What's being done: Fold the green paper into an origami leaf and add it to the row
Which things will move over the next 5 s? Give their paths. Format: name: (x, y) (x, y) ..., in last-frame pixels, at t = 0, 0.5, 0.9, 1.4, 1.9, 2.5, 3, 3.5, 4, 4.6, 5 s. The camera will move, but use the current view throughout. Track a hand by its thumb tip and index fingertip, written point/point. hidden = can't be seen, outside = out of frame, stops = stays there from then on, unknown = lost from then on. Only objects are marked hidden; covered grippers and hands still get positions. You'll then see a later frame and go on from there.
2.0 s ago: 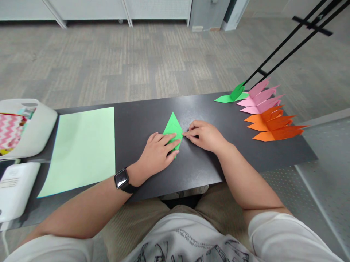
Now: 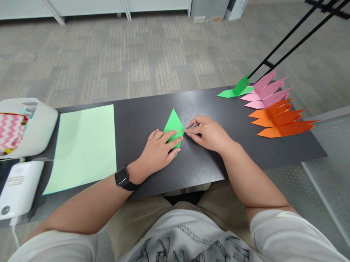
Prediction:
left hand: (178, 149)/(182, 140) (178, 149)/(183, 140) (178, 148)/(183, 140) (178, 149)/(181, 139) (177, 150)/(182, 139) (176, 152)/(181, 143) (172, 147)/(179, 142) (170, 146)/(178, 140) (170, 146)/(178, 140) (174, 147)/(178, 140) (173, 147)/(178, 139)
right hand: (190, 133)/(184, 133) (190, 134)/(184, 134) (188, 134)/(183, 133) (188, 134)/(183, 133) (188, 135)/(183, 134) (188, 135)/(183, 135) (187, 136)/(183, 135) (188, 147)/(179, 145) (183, 158)/(175, 155) (185, 162)/(174, 154) (185, 162)/(175, 156)

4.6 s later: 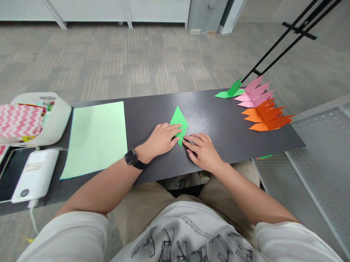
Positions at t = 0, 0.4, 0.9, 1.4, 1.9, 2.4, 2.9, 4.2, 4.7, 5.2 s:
right hand: (188, 151)/(179, 143) (189, 151)/(180, 145) (190, 151)/(181, 146) (189, 153)/(180, 148) (189, 151)/(180, 147) (190, 150)/(182, 147) (189, 151)/(181, 147) (189, 152)/(180, 146) (189, 151)/(180, 146) (192, 138)/(182, 134)

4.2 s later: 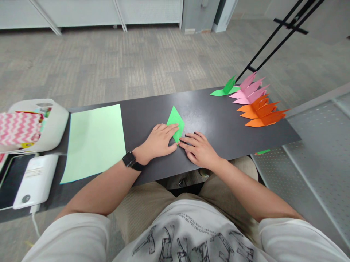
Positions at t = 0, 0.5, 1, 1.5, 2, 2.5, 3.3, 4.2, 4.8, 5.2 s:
left hand: (177, 143)/(180, 130) (175, 139)/(178, 132) (177, 144)/(177, 135) (177, 144)/(179, 136) (178, 141)/(180, 137) (176, 138)/(178, 137) (167, 128)/(169, 126) (170, 135)/(172, 130) (170, 136)/(171, 129) (169, 136)/(168, 129)
right hand: (187, 151)/(178, 145) (187, 150)/(177, 146) (189, 137)/(179, 133) (184, 132)/(178, 132) (181, 123)/(177, 119) (181, 124)/(176, 120) (176, 127)/(176, 127) (179, 131)/(175, 130) (180, 131)/(176, 130) (182, 132)/(178, 130)

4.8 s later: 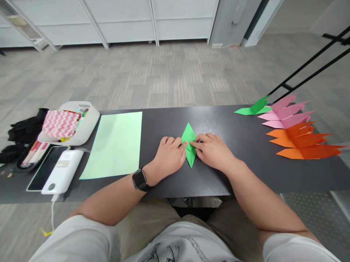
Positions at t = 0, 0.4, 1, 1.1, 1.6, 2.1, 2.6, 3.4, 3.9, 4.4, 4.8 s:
left hand: (185, 152)/(187, 144) (184, 152)/(183, 144) (198, 168)/(192, 151) (197, 168)/(192, 151) (197, 169)/(193, 151) (198, 170)/(192, 150) (195, 163)/(193, 150) (185, 149)/(183, 144) (185, 149)/(185, 142) (184, 147)/(187, 143) (186, 144)/(182, 146)
right hand: (196, 148)/(192, 146) (198, 149)/(194, 147) (200, 150)/(197, 147) (200, 151)/(197, 147) (202, 148)/(198, 148) (202, 147)/(197, 147) (199, 146)/(195, 147) (197, 140)/(196, 141) (197, 138)/(192, 140) (196, 140)/(202, 146) (197, 147)/(194, 144)

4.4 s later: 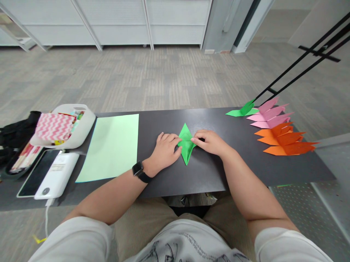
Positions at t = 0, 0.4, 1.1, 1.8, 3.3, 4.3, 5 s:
left hand: (180, 147)/(183, 143) (182, 144)/(178, 146) (187, 159)/(188, 154) (186, 151)/(183, 151) (179, 142)/(176, 147) (179, 142)/(185, 135) (177, 146)/(183, 144)
right hand: (191, 140)/(197, 145) (193, 147)/(189, 144) (195, 143)/(188, 140) (193, 148)/(190, 144) (194, 140)/(191, 139) (188, 151)/(186, 151) (201, 143)/(192, 140)

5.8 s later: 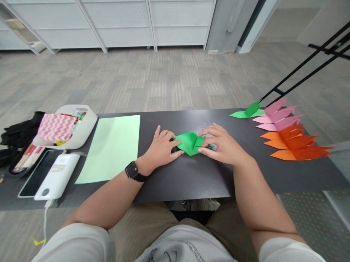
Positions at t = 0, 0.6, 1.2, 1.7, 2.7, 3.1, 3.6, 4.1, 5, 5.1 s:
bright green paper being folded: (190, 143) (192, 144) (191, 144) (189, 146) (186, 140) (186, 139) (186, 138) (186, 137) (189, 137) (190, 138)
left hand: (182, 152)/(182, 144) (184, 153)/(181, 153) (180, 153)/(176, 153) (177, 156)/(173, 155) (192, 169)/(196, 154) (190, 168)/(192, 152) (191, 167)/(192, 151) (191, 167)/(192, 149) (188, 157)/(189, 146) (183, 150)/(185, 143)
right hand: (199, 150)/(203, 151) (207, 144)/(205, 144) (207, 142)/(207, 144) (205, 142)/(205, 144) (201, 142)/(202, 144) (202, 141)/(203, 142) (206, 138)/(204, 139) (195, 157)/(191, 148) (198, 154)/(193, 148) (199, 153)/(195, 148)

